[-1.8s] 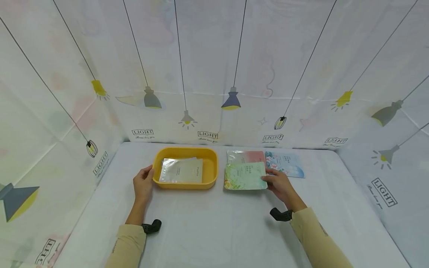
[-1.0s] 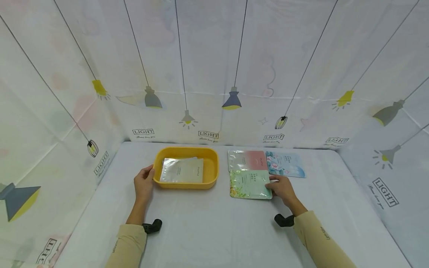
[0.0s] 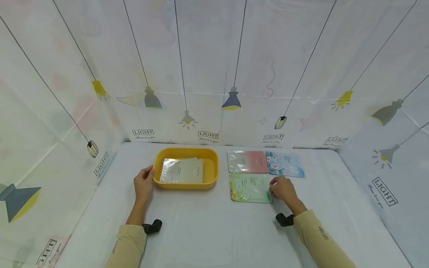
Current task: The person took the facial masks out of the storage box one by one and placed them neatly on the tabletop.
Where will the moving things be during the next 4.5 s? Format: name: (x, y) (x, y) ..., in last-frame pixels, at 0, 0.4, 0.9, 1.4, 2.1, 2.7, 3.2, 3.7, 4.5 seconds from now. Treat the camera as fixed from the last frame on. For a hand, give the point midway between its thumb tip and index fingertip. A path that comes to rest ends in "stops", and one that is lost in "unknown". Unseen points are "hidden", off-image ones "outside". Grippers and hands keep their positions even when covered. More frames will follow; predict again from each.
right hand: (275, 186) (268, 181) (251, 168) (229, 159) (207, 160) (206, 172) (205, 170) (203, 163) (203, 162)

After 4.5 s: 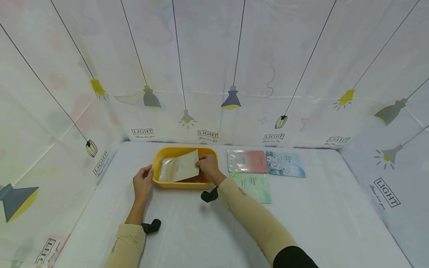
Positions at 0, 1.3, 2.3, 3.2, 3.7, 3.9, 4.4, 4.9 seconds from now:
cream and silver facial mask packet: (180, 167) (188, 163) (202, 160) (220, 160) (233, 161) (238, 162) (253, 167) (264, 171)
right hand: (202, 162) (211, 155) (226, 153) (243, 155) (256, 157) (262, 158) (276, 164) (287, 168)

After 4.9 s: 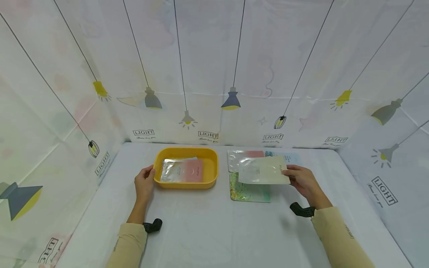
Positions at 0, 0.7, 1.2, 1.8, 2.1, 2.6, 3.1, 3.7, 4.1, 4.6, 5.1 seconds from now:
cream and silver facial mask packet: (263, 170) (271, 176) (282, 180) (290, 183) (292, 185) (290, 185) (290, 184) (290, 185) (285, 188) stops
right hand: (286, 167) (295, 171) (306, 176) (313, 182) (315, 184) (316, 186) (315, 187) (316, 190) (315, 186) (306, 178) (290, 170)

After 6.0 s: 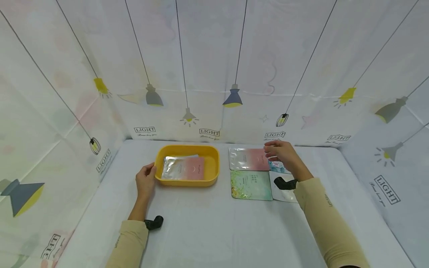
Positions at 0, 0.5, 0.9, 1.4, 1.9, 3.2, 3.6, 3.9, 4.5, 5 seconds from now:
pink and silver facial mask packet: (184, 169) (184, 169) (184, 169) (184, 169) (184, 169) (181, 167) (181, 166) (182, 165) (186, 162) (190, 159)
right hand: (269, 146) (254, 141) (240, 140) (221, 144) (210, 153) (202, 164) (201, 161) (202, 158) (206, 155) (213, 153)

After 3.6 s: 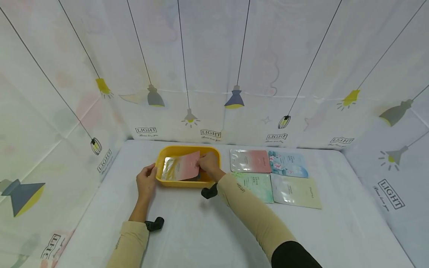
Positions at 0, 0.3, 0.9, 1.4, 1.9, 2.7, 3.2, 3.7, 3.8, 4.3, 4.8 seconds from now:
pink and silver facial mask packet: (182, 167) (182, 166) (187, 163) (191, 160) (201, 159) (231, 162) (247, 174) (253, 191) (253, 195) (253, 212) (255, 219)
right hand: (202, 162) (203, 159) (207, 156) (214, 154) (225, 154) (256, 160) (273, 173) (279, 189) (278, 192) (277, 206) (279, 216)

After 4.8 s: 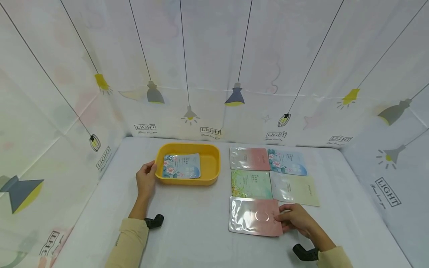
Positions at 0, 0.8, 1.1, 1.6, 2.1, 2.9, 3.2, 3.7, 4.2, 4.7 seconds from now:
right hand: (278, 214) (281, 218) (282, 212) (276, 195) (268, 177) (246, 161) (234, 157) (215, 158) (204, 161) (201, 164)

